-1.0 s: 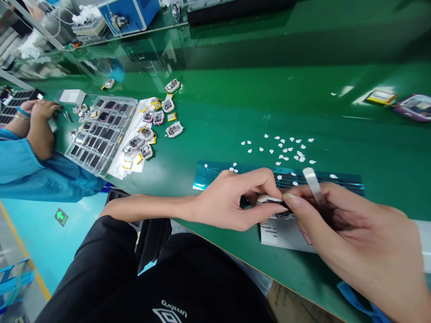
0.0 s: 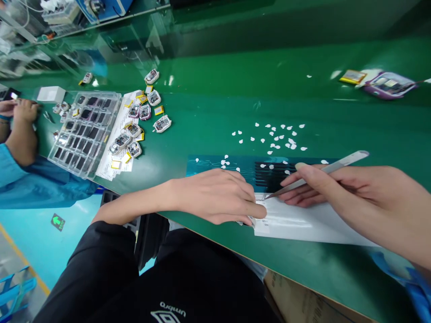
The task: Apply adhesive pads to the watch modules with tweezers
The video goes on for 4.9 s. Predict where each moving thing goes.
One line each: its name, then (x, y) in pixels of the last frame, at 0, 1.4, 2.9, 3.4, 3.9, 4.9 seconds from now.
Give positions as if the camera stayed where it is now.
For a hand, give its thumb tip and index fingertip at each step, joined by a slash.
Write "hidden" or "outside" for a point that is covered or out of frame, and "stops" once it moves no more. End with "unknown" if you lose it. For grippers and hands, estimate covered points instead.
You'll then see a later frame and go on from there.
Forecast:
metal tweezers: (318, 174) (341, 183) (335, 181) (333, 187) (340, 157) (340, 181)
white watch module with battery: (251, 220) (260, 187) (261, 196) (262, 194) (261, 174) (266, 194)
left hand: (257, 226)/(248, 223) (263, 203)/(281, 184) (276, 214)/(280, 195) (264, 197)/(282, 192) (260, 175)/(269, 173) (245, 184)/(260, 185)
right hand: (292, 172)/(282, 196) (339, 172)/(295, 192) (316, 173)/(290, 199) (309, 184)/(283, 190) (313, 162)/(300, 177) (312, 171)/(289, 164)

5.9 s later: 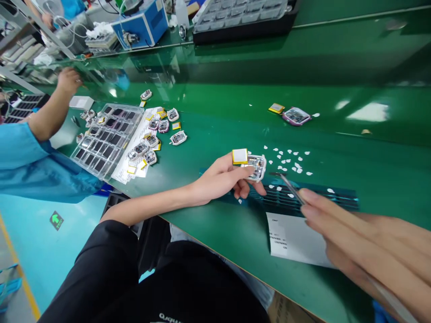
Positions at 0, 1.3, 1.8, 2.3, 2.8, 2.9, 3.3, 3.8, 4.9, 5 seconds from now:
metal tweezers: (343, 244) hidden (310, 243) (314, 246) (311, 245) (311, 244) (314, 243) (365, 262) (298, 230) (300, 235)
white watch module with battery: (254, 167) (247, 165) (224, 136) (224, 106) (216, 80) (215, 81) (209, 86) (199, 96) stops
purple watch module with battery: (296, 117) (296, 117) (296, 117) (296, 117) (296, 117) (296, 117) (296, 117) (258, 111) (267, 193) (268, 195)
left hand: (259, 169)/(253, 169) (266, 175)/(263, 162) (232, 140)/(227, 140) (218, 134)/(218, 131) (239, 96)/(244, 78) (235, 92)/(236, 73) (242, 97)/(245, 88) (256, 115)/(256, 116) (271, 195)/(290, 190) (271, 194)/(290, 191)

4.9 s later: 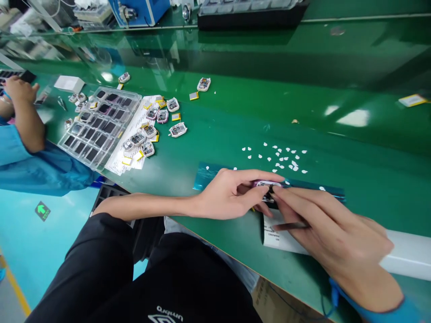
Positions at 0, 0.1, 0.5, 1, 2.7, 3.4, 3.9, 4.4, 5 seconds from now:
metal tweezers: (296, 225) (298, 230) (312, 229) (303, 228) hidden (303, 203) (354, 208) (330, 205) (318, 199)
purple watch module with battery: (268, 189) (269, 191) (271, 191) (270, 197) (265, 193) (268, 201) (274, 244) (273, 242) (276, 241)
left hand: (272, 191)/(289, 187) (271, 190)/(289, 188) (274, 186)/(285, 187) (270, 191)/(283, 197) (284, 203)/(261, 188) (282, 209)/(270, 196) (272, 248)/(262, 234) (269, 245)/(261, 232) (273, 242)/(266, 232)
right hand: (286, 202)/(285, 185) (289, 204)/(287, 185) (294, 201)/(277, 187) (295, 201)/(292, 180) unknown

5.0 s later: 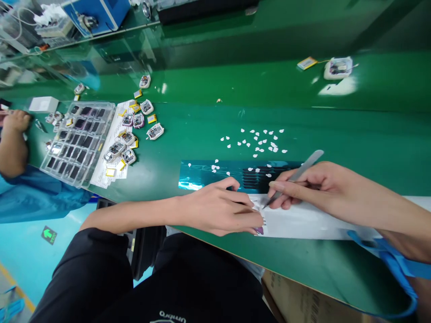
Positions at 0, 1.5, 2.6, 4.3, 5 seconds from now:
metal tweezers: (294, 178) (312, 169) (322, 165) hidden (281, 226)
purple watch module with battery: (259, 229) (255, 201) (260, 203) (239, 171) (215, 159)
left hand: (259, 229)/(253, 220) (256, 214)/(270, 189) (252, 199)/(260, 197) (252, 168)/(247, 175) (246, 159)/(214, 163)
right hand: (267, 189)/(272, 208) (277, 168)/(272, 196) (282, 168)/(273, 173) unknown

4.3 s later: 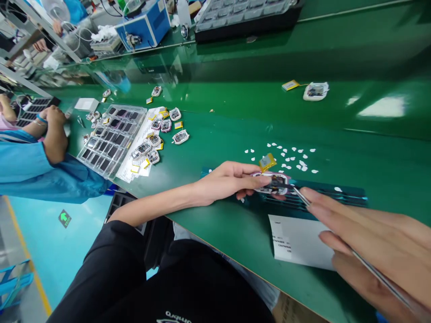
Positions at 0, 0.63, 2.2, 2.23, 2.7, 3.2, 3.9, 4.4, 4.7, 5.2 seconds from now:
metal tweezers: hidden (310, 247) (334, 250) (335, 250) (319, 265) (309, 261) (345, 236) (305, 216) (302, 221) (316, 222)
purple watch module with battery: (273, 183) (251, 169) (253, 167) (253, 166) (220, 96) (207, 97) stops
white watch module with battery: (316, 91) (316, 91) (316, 91) (316, 91) (316, 91) (284, 87) (282, 181) (280, 196) (273, 195) (268, 198)
left hand: (282, 184)/(274, 190) (277, 174)/(240, 173) (280, 175)/(268, 157) (277, 171)/(267, 153) (220, 104)/(220, 87) (278, 93)/(273, 89) (296, 175)/(271, 165) (284, 192)/(291, 182) (278, 193)/(294, 189) (291, 200)/(275, 192)

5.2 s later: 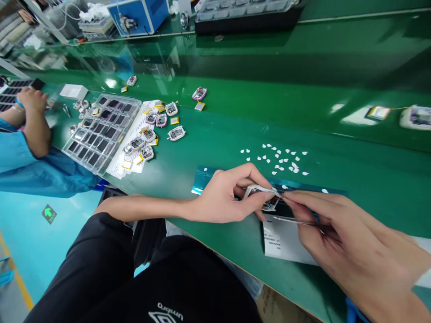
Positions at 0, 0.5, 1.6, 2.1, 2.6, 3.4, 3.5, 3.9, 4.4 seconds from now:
metal tweezers: (306, 223) (314, 228) (297, 237) (319, 221) (339, 206) (276, 228) (276, 227) (273, 236) (300, 224)
white watch module with battery: (263, 198) (266, 202) (258, 202) (260, 206) (260, 205) (259, 201) (261, 201) (257, 197) (260, 210)
left hand: (285, 202)/(269, 192) (280, 199)/(283, 198) (270, 197)/(275, 200) (272, 203)/(276, 207) (272, 200)/(273, 200) (265, 206)/(268, 192) (266, 205)/(266, 193) (268, 203)/(262, 193) (271, 211)/(265, 205)
right hand: (301, 199)/(284, 195) (293, 196)/(293, 182) (288, 205)/(304, 190) unknown

